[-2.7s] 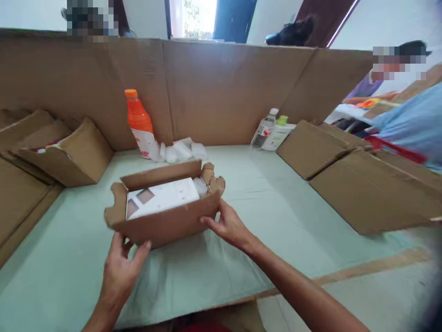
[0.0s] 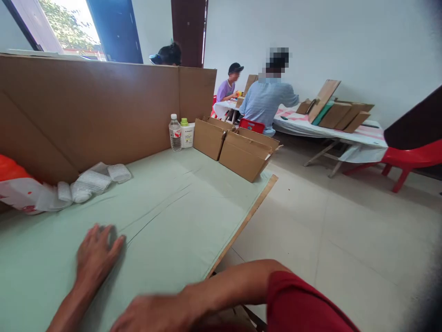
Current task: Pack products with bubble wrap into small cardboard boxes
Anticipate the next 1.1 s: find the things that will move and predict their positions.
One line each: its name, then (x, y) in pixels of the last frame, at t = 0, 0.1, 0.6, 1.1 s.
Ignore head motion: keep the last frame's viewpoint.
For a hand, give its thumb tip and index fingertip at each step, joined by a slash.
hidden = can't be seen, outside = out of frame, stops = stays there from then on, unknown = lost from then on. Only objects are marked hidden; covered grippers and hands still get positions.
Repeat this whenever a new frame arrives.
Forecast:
cardboard box of purple tissue packs: (245, 155) (245, 155) (244, 155) (228, 175)
left hand: (119, 236)/(112, 232) (139, 222)/(133, 216) (229, 313)/(229, 267) (134, 256)/(131, 237)
right hand: outside (161, 271)/(159, 266) (253, 152)/(259, 155) (229, 173)/(231, 174)

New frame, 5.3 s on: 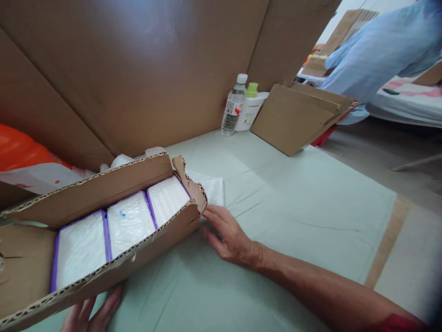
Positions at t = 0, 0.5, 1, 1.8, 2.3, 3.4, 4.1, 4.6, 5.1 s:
short bubble wrap sheet: (209, 189) (217, 188) (223, 199) (215, 211) (209, 220) (205, 219) outside outside outside
right hand: (207, 229)/(200, 204) (235, 179)/(228, 176) (237, 177)/(229, 175) unknown

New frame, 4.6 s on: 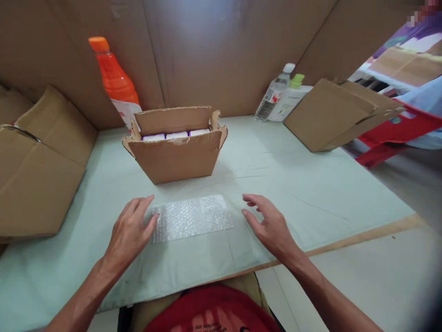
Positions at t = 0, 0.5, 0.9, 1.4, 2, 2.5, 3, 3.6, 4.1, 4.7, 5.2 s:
cardboard box of purple tissue packs: (177, 148) (177, 148) (178, 147) (186, 149) (186, 149) (186, 149) (186, 149) (202, 159) (109, 162) (86, 128) (90, 127)
short bubble wrap sheet: (191, 218) (199, 217) (194, 218) (193, 220) (188, 172) (180, 152) (188, 155) (75, 113) stops
left hand: (156, 212)/(156, 196) (164, 217)/(169, 210) (161, 179)/(151, 166) (159, 215)/(155, 211) (127, 181)/(126, 179) (149, 142)/(149, 149) unknown
right hand: (241, 210)/(237, 196) (230, 209)/(223, 201) (211, 170)/(211, 158) (222, 204)/(222, 191) (251, 154)/(249, 141) (220, 141)/(216, 139) (223, 132)/(218, 142) (228, 169)/(228, 158) (149, 153)/(145, 138) (114, 163)/(118, 142) (110, 155)/(116, 144)

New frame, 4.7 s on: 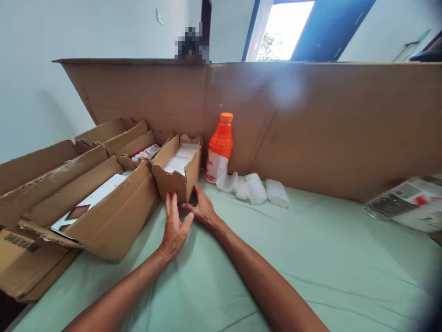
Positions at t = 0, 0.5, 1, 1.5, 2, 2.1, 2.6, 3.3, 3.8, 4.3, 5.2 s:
left hand: (190, 212)/(176, 193) (188, 208)/(178, 192) (186, 209)/(175, 193) (204, 241)/(202, 225) outside outside outside outside outside outside outside/(312, 324)
right hand: (183, 205)/(192, 185) (183, 196)/(190, 186) (184, 203)/(191, 191) (230, 255)/(235, 233) outside outside outside unknown

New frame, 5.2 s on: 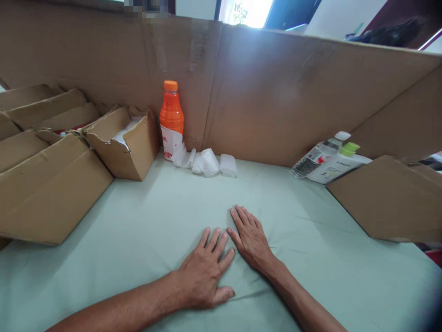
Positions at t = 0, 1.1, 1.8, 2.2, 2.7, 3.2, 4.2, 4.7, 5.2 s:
cardboard box with white carton: (390, 200) (390, 200) (390, 200) (390, 200) (390, 200) (404, 211) (259, 255) (222, 241) (183, 225)
long bubble wrap strip: (207, 163) (209, 162) (246, 209) (237, 206) (227, 197) (230, 198) (233, 197) (246, 200) (302, 235)
right hand: (228, 227)/(229, 210) (218, 158)/(215, 157) (282, 213)/(280, 208) (271, 225)/(264, 215) (340, 190)/(347, 179) (432, 195)/outside (295, 312)/(284, 276) (231, 213)/(224, 200) (284, 259)/(279, 238)

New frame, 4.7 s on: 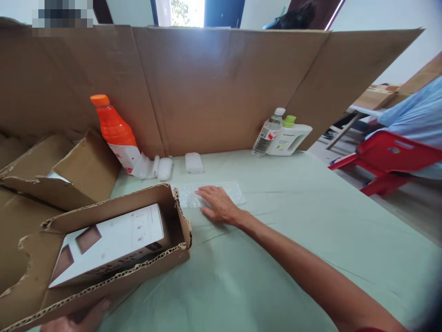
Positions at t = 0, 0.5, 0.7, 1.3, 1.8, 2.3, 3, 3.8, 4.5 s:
cardboard box with white carton: (194, 241) (150, 241) (129, 242) (157, 223) (153, 198) stops
long bubble wrap strip: (209, 195) (258, 212) (269, 218) (269, 218) (269, 218) (270, 219) (244, 290) (246, 265) (234, 287)
right hand: (201, 211)/(193, 200) (252, 237)/(245, 220) (197, 265)/(189, 225) (200, 249)/(198, 218) (197, 228)/(196, 203) (213, 216)/(210, 204) outside/(245, 331) (250, 318)/(235, 304) outside/(237, 320)

